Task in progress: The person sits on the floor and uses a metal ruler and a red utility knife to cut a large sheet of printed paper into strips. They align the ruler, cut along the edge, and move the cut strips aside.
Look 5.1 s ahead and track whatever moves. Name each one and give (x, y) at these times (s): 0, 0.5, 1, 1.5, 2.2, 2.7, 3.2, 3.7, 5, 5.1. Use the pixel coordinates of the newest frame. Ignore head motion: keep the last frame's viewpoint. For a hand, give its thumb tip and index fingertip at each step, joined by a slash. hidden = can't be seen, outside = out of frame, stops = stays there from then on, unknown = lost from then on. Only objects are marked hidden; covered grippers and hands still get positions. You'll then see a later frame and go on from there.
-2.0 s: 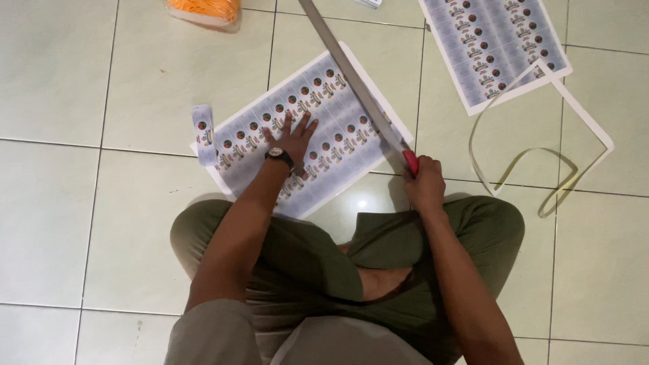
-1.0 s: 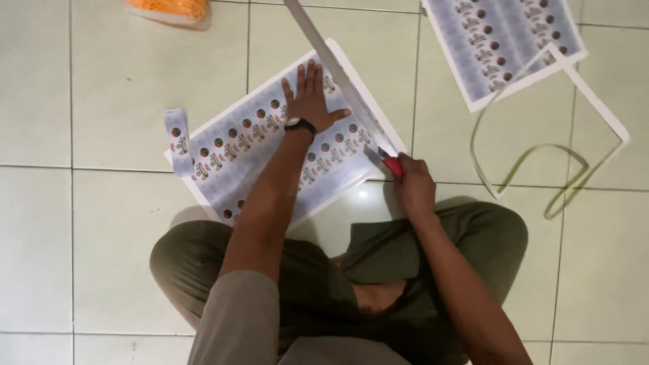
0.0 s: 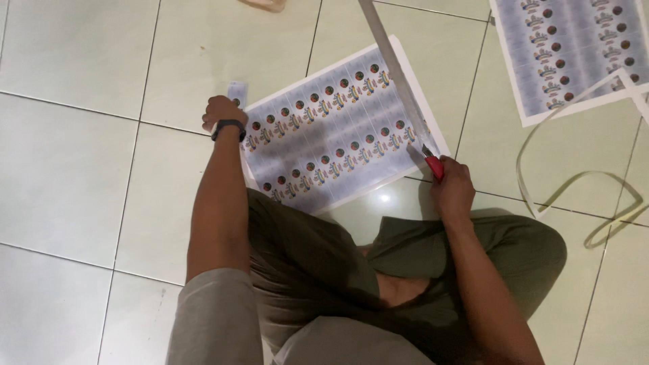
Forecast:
red utility knife: (434, 165) (434, 164) (419, 159) (395, 176) (424, 174) (419, 174) (419, 174) (423, 173) (405, 173) (406, 172)
printed paper label strip: (235, 107) (236, 111) (380, 143) (373, 151) (379, 149) (374, 151) (373, 152) (384, 142) (369, 148) (373, 151)
printed paper label strip: hidden hidden (231, 106) (231, 106) (231, 106) (237, 105) (237, 106) (312, 91) (355, 137) hidden
left hand: (239, 108)/(220, 108) (249, 119)/(217, 109) (394, 143)/(391, 133) (367, 120)/(360, 106) (242, 96)/(219, 94) (241, 111)/(224, 110) (237, 112)/(221, 106) (318, 100)/(316, 97) (370, 126)/(363, 111) (370, 127)/(365, 112)
right hand: (435, 175)/(443, 158) (432, 176)/(443, 159) (379, 165)/(397, 173) (378, 168)/(386, 172) (396, 168)/(413, 178) (389, 169)/(406, 178) (390, 170)/(408, 179) (397, 163)/(411, 176) (381, 168)/(395, 174) (377, 170)/(392, 174)

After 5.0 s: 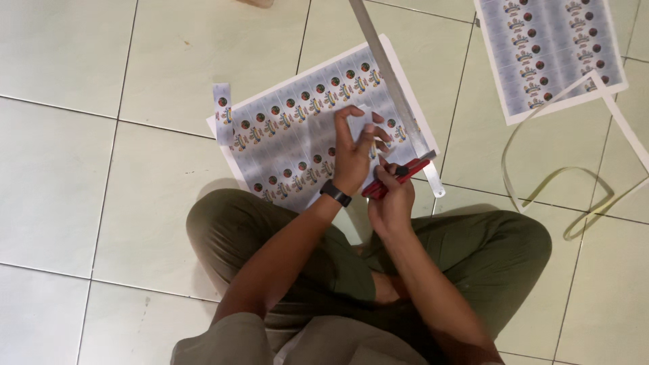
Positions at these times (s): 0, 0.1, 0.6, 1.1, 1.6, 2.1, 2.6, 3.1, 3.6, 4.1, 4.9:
red utility knife: (402, 172) (402, 172) (410, 176) (405, 174) (413, 172) (405, 172) (398, 176) (411, 175) (448, 169) (440, 162) (428, 164)
long metal ruler: (390, 80) (390, 80) (390, 80) (390, 80) (390, 80) (390, 80) (390, 80) (390, 80) (386, 76) (384, 68) (381, 76)
printed paper label strip: (368, 148) (372, 151) (374, 154) (367, 154) (381, 145) (371, 145) (379, 147) (375, 129) hidden hidden outside
printed paper label strip: (223, 114) (223, 114) (223, 114) (219, 97) (320, 101) (370, 130) hidden hidden hidden hidden hidden
left hand: (368, 125)/(361, 110) (369, 127)/(363, 111) (234, 100)/(209, 94) (221, 101)/(209, 94) (307, 99)/(312, 91) (367, 115)/(376, 107) (378, 129)/(378, 118) (369, 124)/(366, 125) outside outside (369, 156)/(350, 101)
right hand: (378, 168)/(392, 174) (373, 170)/(389, 174) (379, 171)/(399, 181) (376, 172)/(395, 181) (384, 167)/(401, 177) (377, 163)/(390, 175) (373, 173)/(385, 176) (386, 170)/(399, 175) (434, 175)/(445, 169) (427, 168)/(440, 156) (422, 178)/(434, 170)

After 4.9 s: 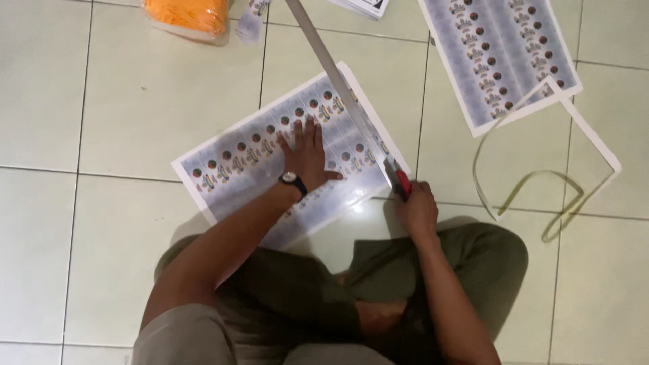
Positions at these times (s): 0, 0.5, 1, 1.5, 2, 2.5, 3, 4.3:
red utility knife: (403, 181) (398, 179) (392, 186) (389, 187) stops
left hand: (342, 180)/(317, 126) (333, 170)/(314, 117) (353, 116)/(338, 77) stops
right hand: (398, 196)/(410, 186) (390, 191)/(402, 178) (391, 192)/(393, 173) (390, 196)/(392, 175) (390, 199)/(392, 179) stops

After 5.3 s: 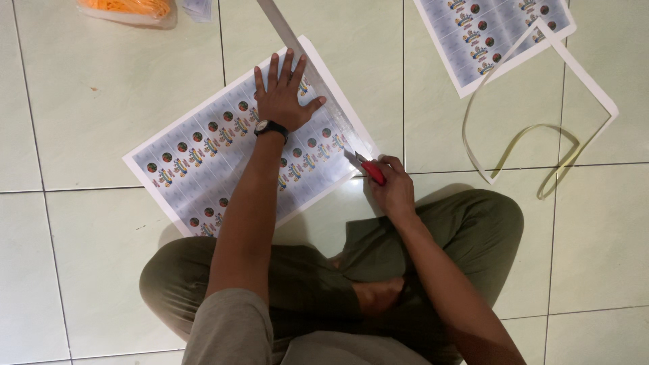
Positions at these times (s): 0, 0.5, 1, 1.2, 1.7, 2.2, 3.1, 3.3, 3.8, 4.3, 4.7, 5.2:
red utility knife: (372, 171) (371, 171) (371, 170) (372, 170) (373, 168) (372, 169) (371, 168) (373, 163) (329, 58) (315, 55) stops
left hand: (325, 98)/(303, 56) (324, 98)/(303, 56) (325, 97)/(303, 56) (325, 97)/(303, 55) (325, 97)/(303, 55) (326, 98)/(303, 55) (335, 110)/(301, 52) (336, 111)/(297, 52) (330, 95)/(299, 51) (328, 111)/(299, 53) stops
right hand: (372, 178)/(371, 163) (372, 181)/(373, 161) (373, 180)/(373, 161) (373, 179)/(373, 161) (373, 179)/(373, 160) (372, 178)/(373, 160) (374, 178)/(371, 159) (368, 170)/(372, 153) (327, 73)/(329, 52) (313, 63)/(314, 44) (312, 63)/(313, 44) (315, 75)/(312, 51)

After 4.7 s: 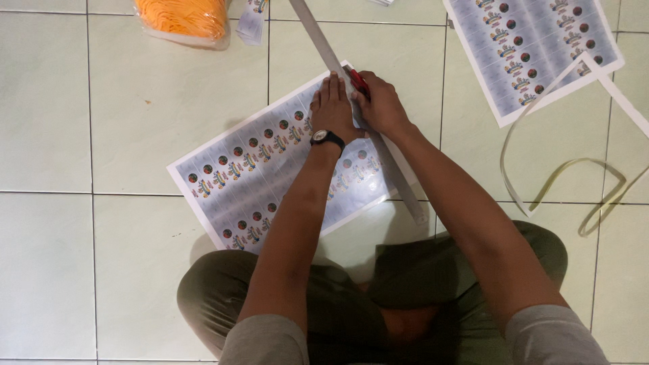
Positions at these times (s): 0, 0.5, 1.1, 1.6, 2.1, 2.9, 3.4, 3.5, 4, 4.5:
red utility knife: (358, 82) (355, 83) (391, 153) (411, 191) (414, 195) (404, 191) (403, 200) (396, 200) (392, 206) (392, 206)
left hand: (367, 138)/(341, 81) (363, 135)/(341, 80) (369, 135)/(340, 79) (370, 135)/(340, 78) (370, 135)/(340, 79) (339, 167)/(306, 110) (344, 161)/(310, 110) (346, 159)/(313, 109) (359, 119)/(334, 83) (361, 114)/(339, 78)
right hand: (356, 91)/(358, 73) (357, 101)/(356, 79) (392, 168)/(396, 150) (417, 210)/(418, 186) (419, 214)/(420, 191) (406, 207)/(416, 198) (406, 214)/(411, 202) (404, 216)/(408, 202) (409, 217)/(409, 207) (409, 215)/(406, 200)

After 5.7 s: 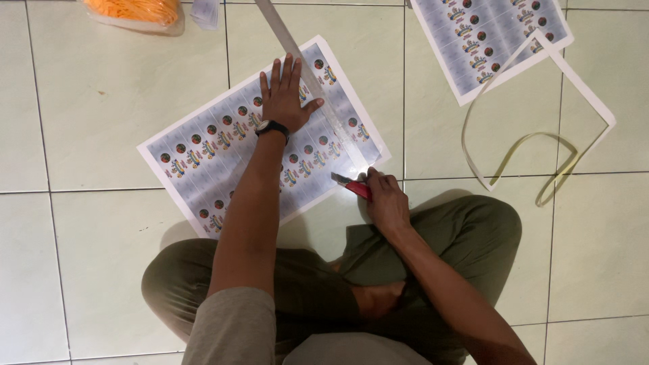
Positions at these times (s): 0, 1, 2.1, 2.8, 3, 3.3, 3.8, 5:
red utility knife: (357, 189) (357, 187) (359, 186) (360, 184) (360, 185) (360, 184) (375, 162) (312, 61)
left hand: (323, 99)/(298, 60) (323, 98)/(298, 59) (323, 98)/(298, 60) (326, 101)/(298, 57) (332, 116)/(298, 56) stops
right hand: (375, 196)/(370, 171) (374, 195)/(371, 169) (374, 196)/(371, 169) (374, 195)/(371, 167) (374, 191)/(370, 168) (374, 193)/(369, 168) (365, 170)/(370, 166) (316, 74)/(315, 64)

